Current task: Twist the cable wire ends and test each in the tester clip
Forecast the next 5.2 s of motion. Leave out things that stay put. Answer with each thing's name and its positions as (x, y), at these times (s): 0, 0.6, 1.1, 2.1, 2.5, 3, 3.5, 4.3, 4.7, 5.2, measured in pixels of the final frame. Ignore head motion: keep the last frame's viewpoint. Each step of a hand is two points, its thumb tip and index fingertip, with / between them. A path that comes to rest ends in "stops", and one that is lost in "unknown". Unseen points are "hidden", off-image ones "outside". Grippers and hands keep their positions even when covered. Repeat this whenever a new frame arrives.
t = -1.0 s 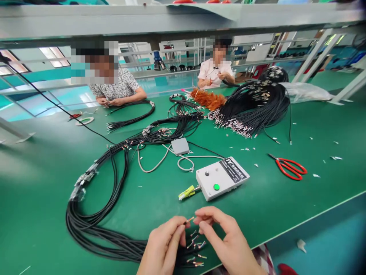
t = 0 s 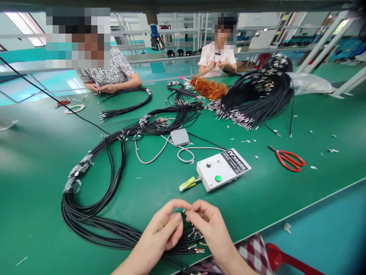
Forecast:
black cable with stripped end: (182, 213) (186, 206) (174, 199) (176, 191) (176, 191) (160, 185) (153, 183) (143, 181) stops
left hand: (185, 210)/(190, 209) (186, 204)/(189, 214) (175, 197)/(176, 205) (177, 187)/(178, 194) (177, 189)/(178, 196) (164, 184)/(161, 189) (145, 166)/(142, 160) (182, 216)/(184, 227) (182, 216)/(181, 228) (178, 214)/(179, 222)
right hand: (185, 211)/(188, 220) (198, 207)/(196, 211) (193, 191)/(190, 188) (193, 186)/(191, 181) (223, 192)/(222, 198) (222, 209)/(216, 213) (218, 214)/(211, 212) (190, 216)/(188, 215) (187, 211)/(185, 215) (181, 212)/(182, 218)

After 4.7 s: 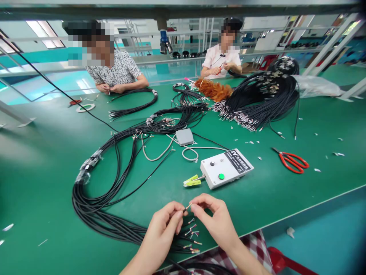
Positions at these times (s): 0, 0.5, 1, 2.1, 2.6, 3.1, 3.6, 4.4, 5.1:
black cable with stripped end: (185, 210) (181, 208) (181, 207) (181, 210) (184, 209) (185, 204) (182, 198) (179, 186) (181, 186)
left hand: (187, 208)/(186, 219) (184, 206)/(183, 214) (181, 208)/(182, 210) (181, 212)/(182, 200) (185, 207)/(185, 209) (185, 201)/(187, 208) (183, 195)/(183, 204) (180, 183)/(179, 190) (182, 182)/(181, 188)
right hand: (191, 205)/(189, 208) (186, 205)/(186, 211) (184, 206)/(185, 208) (181, 208)/(181, 210) (186, 210)/(186, 217) (196, 205)/(195, 202) (191, 197)/(192, 195) (193, 180)/(195, 181) (193, 181)/(194, 179)

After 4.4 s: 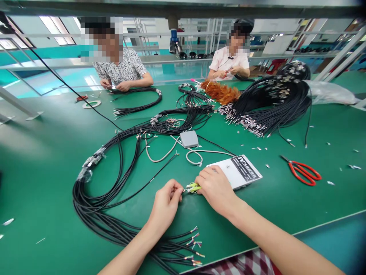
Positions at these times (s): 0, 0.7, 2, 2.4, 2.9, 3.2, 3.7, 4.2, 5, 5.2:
black cable with stripped end: (183, 191) (184, 190) (156, 173) (156, 186) stops
left hand: (184, 188)/(182, 195) (185, 187)/(185, 193) (158, 150)/(158, 146) (186, 235)/(189, 239) (182, 217)/(183, 225) (184, 217)/(183, 225) (183, 217)/(183, 225) (182, 218)/(182, 224) (182, 217)/(185, 214) (182, 212)/(179, 214)
right hand: (197, 185)/(199, 187) (197, 186)/(198, 184) (224, 217)/(218, 211) (219, 221)/(212, 219) (195, 215)/(189, 210) (188, 215)/(187, 215) (187, 211)/(187, 214) (187, 210)/(186, 215) (184, 214)/(184, 223) (186, 215)/(186, 223)

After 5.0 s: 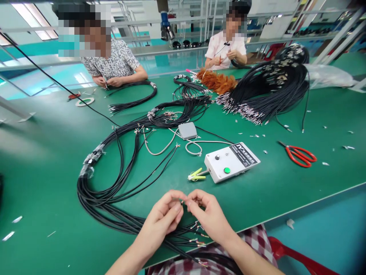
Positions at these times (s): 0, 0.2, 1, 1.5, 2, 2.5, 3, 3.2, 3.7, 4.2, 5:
black cable with stripped end: (182, 202) (183, 202) (190, 185) (188, 177) (187, 178) (177, 179) (162, 172) (169, 182) stops
black cable with stripped end: hidden hidden hidden hidden hidden hidden hidden hidden (196, 216) (194, 214) (192, 207)
left hand: (184, 202)/(187, 201) (184, 198)/(182, 201) (187, 184)/(187, 189) (187, 176)/(186, 181) (187, 176)/(187, 181) (178, 179)/(177, 182) (161, 148)/(162, 144) (175, 177)/(178, 177) (191, 215)/(197, 221) (191, 215)/(196, 221) (190, 212)/(194, 217)
right hand: (186, 201)/(187, 208) (188, 201)/(189, 208) (198, 182)/(197, 173) (199, 173)/(200, 177) (227, 176)/(224, 173) (229, 188)/(229, 190) (223, 201)/(219, 197) (223, 202)/(218, 198) (214, 211)/(209, 208) (205, 213)/(201, 216) (200, 206)/(201, 208)

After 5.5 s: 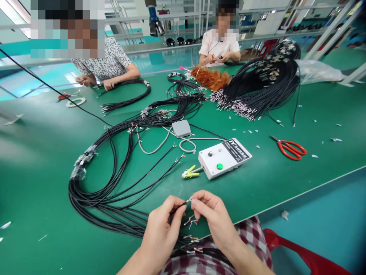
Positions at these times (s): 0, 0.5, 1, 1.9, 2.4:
black cable with stripped end: (185, 202) (182, 200) (183, 199) (186, 196) (179, 181)
left hand: (184, 206)/(186, 211) (184, 205)/(183, 210) (189, 201)/(190, 191) (185, 193)/(187, 202) (178, 179)/(177, 185)
right hand: (191, 200)/(191, 202) (184, 202)/(185, 197) (183, 198)/(185, 202) (190, 195)/(192, 198) (195, 172)/(191, 169)

